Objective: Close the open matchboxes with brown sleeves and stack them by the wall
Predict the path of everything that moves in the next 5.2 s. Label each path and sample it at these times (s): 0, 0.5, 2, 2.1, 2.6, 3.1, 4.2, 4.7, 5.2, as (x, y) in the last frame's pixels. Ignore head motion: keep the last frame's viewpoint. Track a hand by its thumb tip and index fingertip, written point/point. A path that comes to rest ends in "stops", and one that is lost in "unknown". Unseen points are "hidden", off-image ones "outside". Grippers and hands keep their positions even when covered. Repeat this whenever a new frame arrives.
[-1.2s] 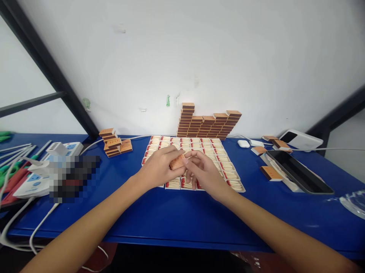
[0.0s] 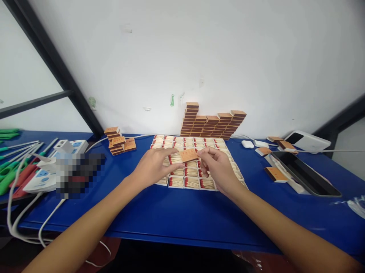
brown matchbox: (189, 155) (185, 159) (185, 154) (185, 159) (206, 115) (201, 114) stops
left hand: (181, 164)/(177, 152) (172, 169)/(168, 156) (183, 164)/(184, 153) (182, 167)/(184, 155) (161, 147)/(162, 141) (129, 133)/(127, 134) (121, 137)/(113, 123) unknown
right hand: (196, 149)/(202, 158) (191, 153)/(197, 165) (189, 158)/(189, 146) (185, 166)/(181, 152) (203, 118)/(205, 114) (201, 117)/(197, 114) (216, 141)/(214, 141) (217, 140)/(217, 142) (216, 141)/(217, 144)

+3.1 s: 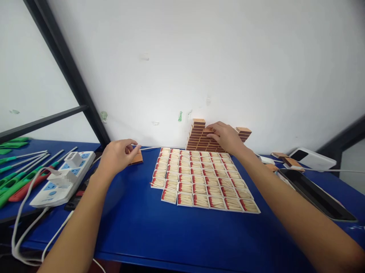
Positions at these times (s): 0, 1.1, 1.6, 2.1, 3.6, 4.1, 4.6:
brown matchbox: hidden (121, 143) (121, 141) (121, 138) (129, 176) (175, 165) (192, 172)
left hand: (140, 147)/(137, 148) (131, 150)/(123, 135) unknown
right hand: (208, 133)/(205, 130) (226, 158)/(224, 158) (227, 157)/(227, 159) (226, 158)/(226, 161) (223, 160)/(223, 165) (215, 161)/(215, 156) (204, 172)/(202, 168)

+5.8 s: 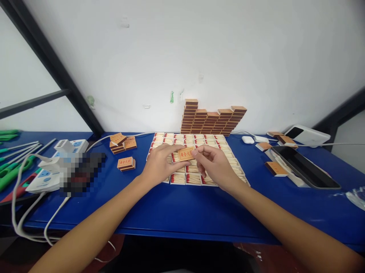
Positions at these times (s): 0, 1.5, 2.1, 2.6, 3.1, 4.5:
brown matchbox: (186, 154) (235, 109) (213, 108) stops
brown matchbox sleeve: (125, 162) (125, 162) (125, 162) (122, 162) (129, 158) (208, 126)
left hand: (188, 162)/(184, 148) (131, 148)/(130, 148) (132, 153)/(132, 153) (130, 162)/(127, 155) (133, 166)/(131, 158) (179, 158)/(175, 146)
right hand: (191, 150)/(195, 157) (236, 108)/(241, 115) (219, 108)/(220, 112) (221, 112)/(220, 113) (215, 133)/(216, 136) (213, 126)/(217, 133)

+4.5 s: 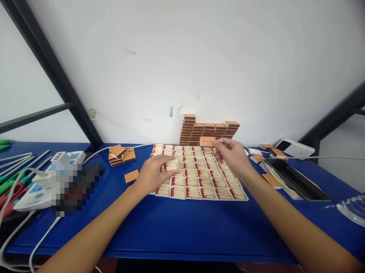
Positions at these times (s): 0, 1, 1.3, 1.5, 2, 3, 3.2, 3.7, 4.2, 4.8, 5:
brown matchbox sleeve: (208, 141) (221, 123) stops
white tray of matches: (172, 165) (174, 171) (180, 175) (181, 175) (231, 145) (225, 150) stops
brown matchbox sleeve: (132, 177) (132, 177) (132, 177) (132, 177) (132, 177) (147, 159) (168, 165) (182, 169) (219, 139) (210, 122) (208, 124)
white tray of matches: hidden hidden hidden hidden hidden hidden hidden (172, 171) (165, 164) (167, 170) (167, 171)
left hand: (180, 172)/(176, 159) (183, 178)/(179, 165) (188, 185)/(185, 167) (190, 185)/(186, 165) (155, 162)/(151, 159) (146, 166)/(147, 159) (167, 170)/(167, 161) (178, 179)/(177, 164) (168, 171)/(165, 159) (168, 176)/(167, 165) (169, 177)/(169, 166)
right hand: (211, 141)/(215, 147) (209, 135)/(211, 140) (184, 173)/(186, 174) (183, 172)/(186, 173) (235, 143)/(234, 147) (224, 145)/(224, 146) (197, 156)/(196, 155) (186, 165)/(192, 174) (222, 138)/(227, 147) (214, 122)/(217, 126) (213, 122)/(217, 123)

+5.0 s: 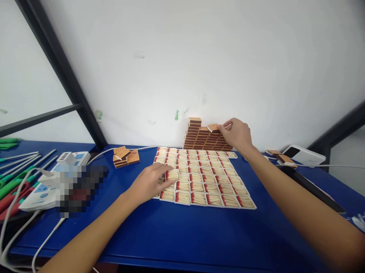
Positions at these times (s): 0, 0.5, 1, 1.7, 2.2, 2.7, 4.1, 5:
white tray of matches: (172, 174) (173, 175) (172, 176) (173, 177) (173, 176) (179, 177) (236, 161) (235, 160)
left hand: (174, 181)/(174, 170) (174, 181)/(174, 170) (174, 182)/(174, 171) (174, 182)/(173, 171) (174, 182)/(174, 171) (180, 183)/(180, 171) (126, 163)/(118, 155) (124, 162)/(117, 155)
right hand: (219, 126)/(223, 127) (213, 126)/(213, 128) (219, 127)/(213, 129) (246, 129)/(249, 124) (240, 134)/(245, 128) (201, 162)/(201, 165) (235, 162)/(242, 163) (233, 163)/(238, 163)

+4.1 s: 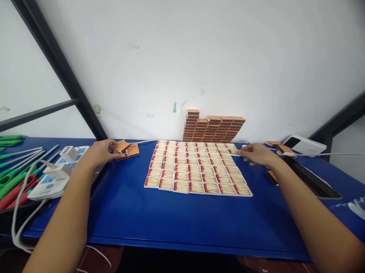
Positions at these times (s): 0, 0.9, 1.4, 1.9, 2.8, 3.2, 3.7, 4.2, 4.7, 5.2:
brown matchbox sleeve: hidden hidden hidden (134, 153) (174, 163) (178, 167) (201, 148) (205, 116) (203, 119) (202, 118)
white tray of matches: hidden hidden hidden hidden hidden (169, 170) (173, 161) (172, 164) (174, 167) (176, 171)
left hand: (126, 156)/(118, 148) (124, 155)/(117, 149) (125, 158)/(117, 156) (136, 163)/(130, 158) (178, 171)/(173, 157) (183, 173)/(180, 162) (177, 169)/(173, 156) (176, 172)/(171, 159) (176, 174)/(174, 162) (179, 178)/(176, 165)
right hand: (233, 153)/(240, 153) (231, 154)/(237, 154) (232, 152)/(236, 154) (234, 151)/(237, 154) (195, 155)/(196, 157) (183, 168)/(185, 173) (206, 147)/(210, 154) (210, 115)/(211, 118) (205, 121)/(209, 119) (204, 122)/(207, 119)

